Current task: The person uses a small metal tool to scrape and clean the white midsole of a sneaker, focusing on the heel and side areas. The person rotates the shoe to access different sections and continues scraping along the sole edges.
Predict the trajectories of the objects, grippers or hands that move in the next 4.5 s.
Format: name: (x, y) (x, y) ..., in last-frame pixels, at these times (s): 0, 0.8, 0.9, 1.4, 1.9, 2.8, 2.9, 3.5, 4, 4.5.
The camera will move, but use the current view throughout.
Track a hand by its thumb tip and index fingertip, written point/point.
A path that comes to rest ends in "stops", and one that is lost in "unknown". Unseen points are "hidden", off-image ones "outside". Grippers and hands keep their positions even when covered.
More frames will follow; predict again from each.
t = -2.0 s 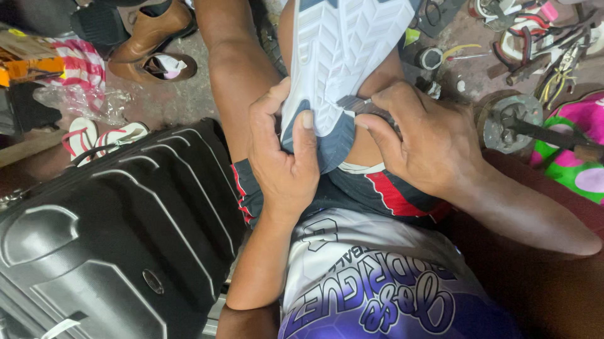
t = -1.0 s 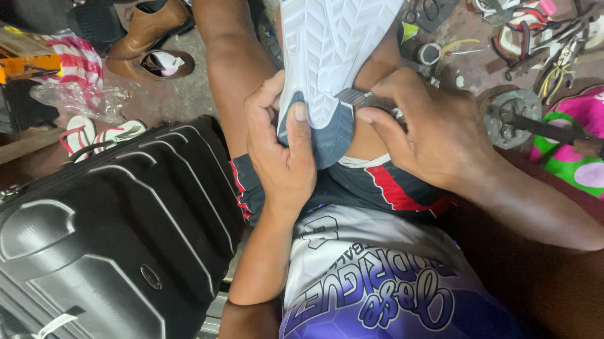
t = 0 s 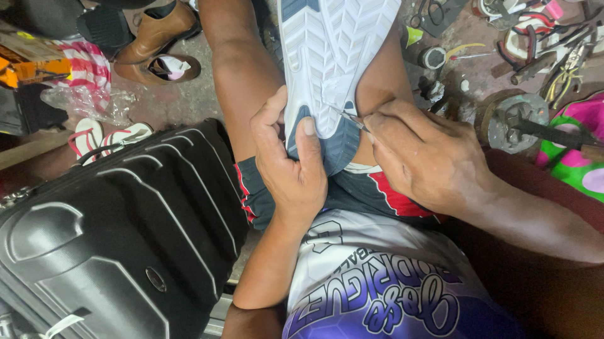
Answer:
white and blue sneaker sole: (330, 58) (331, 61) (332, 61) (331, 60) (334, 59) (330, 59) (331, 59) (336, 59) (329, 55) (374, 29)
small metal cutter blade: (359, 121) (366, 123) (365, 124) (359, 120) (359, 119) (363, 123) (363, 120) (360, 118) (408, 126) (422, 97)
left hand: (306, 121)/(285, 98) (306, 121)/(285, 94) (307, 120)/(286, 92) (304, 120)/(291, 96) (305, 119)/(290, 95) (302, 118)/(291, 96) (303, 119)/(290, 97) (310, 119)/(290, 95) (297, 117)/(288, 91) (323, 113)/(309, 76)
right hand: (375, 140)/(369, 121) (392, 142)/(382, 128) (389, 139)/(379, 123) (381, 136)/(372, 118) (380, 135)/(372, 119) (373, 132)/(374, 117) (374, 134)/(373, 117) (385, 139)/(375, 126) (402, 136)/(403, 124) (391, 112)/(386, 77)

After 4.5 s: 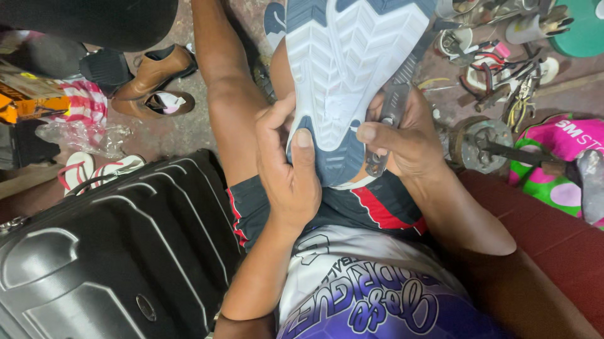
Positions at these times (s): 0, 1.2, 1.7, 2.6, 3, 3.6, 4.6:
white and blue sneaker sole: (344, 64) (323, 69) (326, 69) (291, 77) (275, 82) (270, 74) (194, 64)
small metal cutter blade: (389, 118) (391, 99) (396, 97) (363, 109) (353, 122) (350, 115) (355, 122)
left hand: (306, 130)/(293, 101) (318, 123)/(305, 114) (242, 116)/(253, 125) (284, 109)/(289, 67) (258, 123)/(282, 64) (256, 128)/(270, 58) (221, 106)/(191, 61)
right hand: (364, 130)/(358, 102) (343, 129)/(358, 95) (354, 124)/(362, 96) (327, 109)/(324, 97) (316, 129)/(314, 117) (318, 133)/(317, 117) (307, 153)/(297, 96)

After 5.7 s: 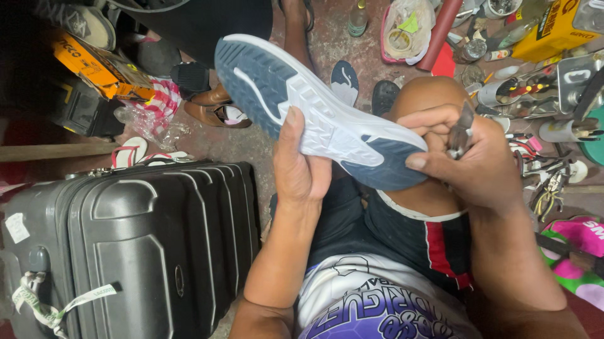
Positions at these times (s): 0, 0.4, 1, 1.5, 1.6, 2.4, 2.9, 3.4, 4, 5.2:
white and blue sneaker sole: (316, 118) (377, 160) (405, 164) (409, 160) (411, 159) (390, 137) (388, 138) (386, 140) (356, 154) (355, 150)
small metal cutter blade: (461, 135) (527, 111) hidden hidden hidden (423, 155) (395, 153) (406, 150) (383, 164) (359, 163)
left hand: (291, 115)/(309, 90) (244, 152)/(286, 111) (379, 181)/(380, 164) (375, 181)/(377, 162) (375, 180)/(379, 161) (365, 157)/(363, 147) (364, 159)/(360, 151) (364, 161)/(359, 153) (339, 175)/(336, 167) (330, 175)/(330, 164)
right hand: (411, 162)/(407, 127) (474, 156)/(462, 122) (462, 119)/(455, 102) (463, 113)/(446, 102) (463, 114)/(447, 105) (418, 162)/(433, 143) (401, 169)/(412, 153) (404, 157)/(418, 144) (382, 172)/(392, 161) (369, 172)/(371, 159)

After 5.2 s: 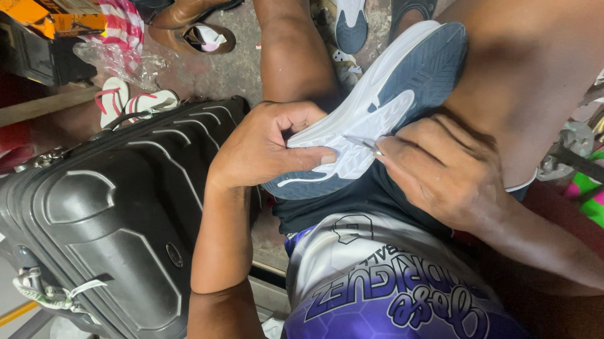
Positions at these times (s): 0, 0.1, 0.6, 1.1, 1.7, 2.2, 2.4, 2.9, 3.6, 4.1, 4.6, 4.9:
left hand: (331, 161)/(331, 143) (330, 159)/(330, 142) (336, 163)/(329, 141) (343, 167)/(334, 142) (344, 166)/(333, 142) (341, 168)/(334, 146) (343, 168)/(336, 147) (342, 166)/(336, 146) (342, 164)/(332, 145) (340, 161)/(332, 144) stops
right hand: (382, 155)/(385, 141) (386, 156)/(387, 141) (380, 154)/(380, 140) (394, 165)/(392, 149) (390, 158)/(391, 143) (390, 159)/(392, 146) (383, 157)/(384, 144) (388, 160)/(387, 144) stops

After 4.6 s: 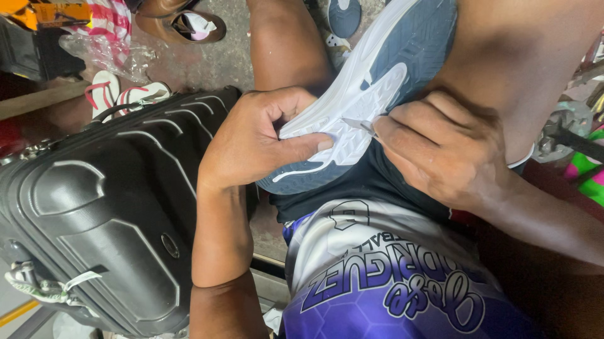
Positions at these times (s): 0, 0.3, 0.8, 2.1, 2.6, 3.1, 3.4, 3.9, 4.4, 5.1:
small metal cutter blade: (364, 126) (360, 126) (358, 124) (355, 120) (372, 106) (352, 104) (352, 107) stops
right hand: (383, 137)/(379, 120) (380, 138)/(375, 123) (376, 133)/(373, 119) (381, 140)/(372, 121) (374, 119)/(381, 84) (362, 127)/(362, 98) (363, 129)/(360, 99) (360, 128)/(355, 96) (368, 132)/(361, 105) (369, 132)/(359, 108)

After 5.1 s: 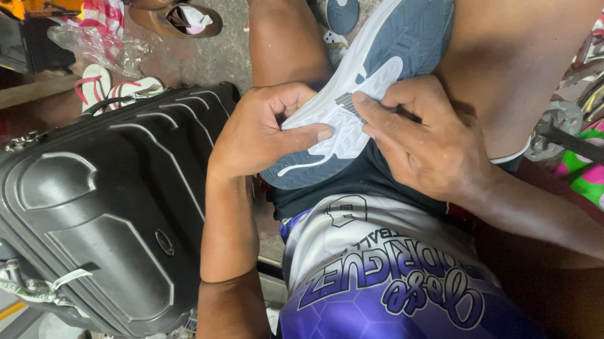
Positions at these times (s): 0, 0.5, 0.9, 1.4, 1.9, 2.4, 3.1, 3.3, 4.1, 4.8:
small metal cutter blade: (351, 104) (344, 100) (342, 100) (346, 104) (342, 102) (340, 99) (341, 99) (339, 99) (344, 102) (339, 100)
right hand: (367, 128)/(357, 102) (366, 128)/(351, 99) (363, 127)/(349, 99) (368, 129)/(355, 103) (366, 123)/(350, 99) stops

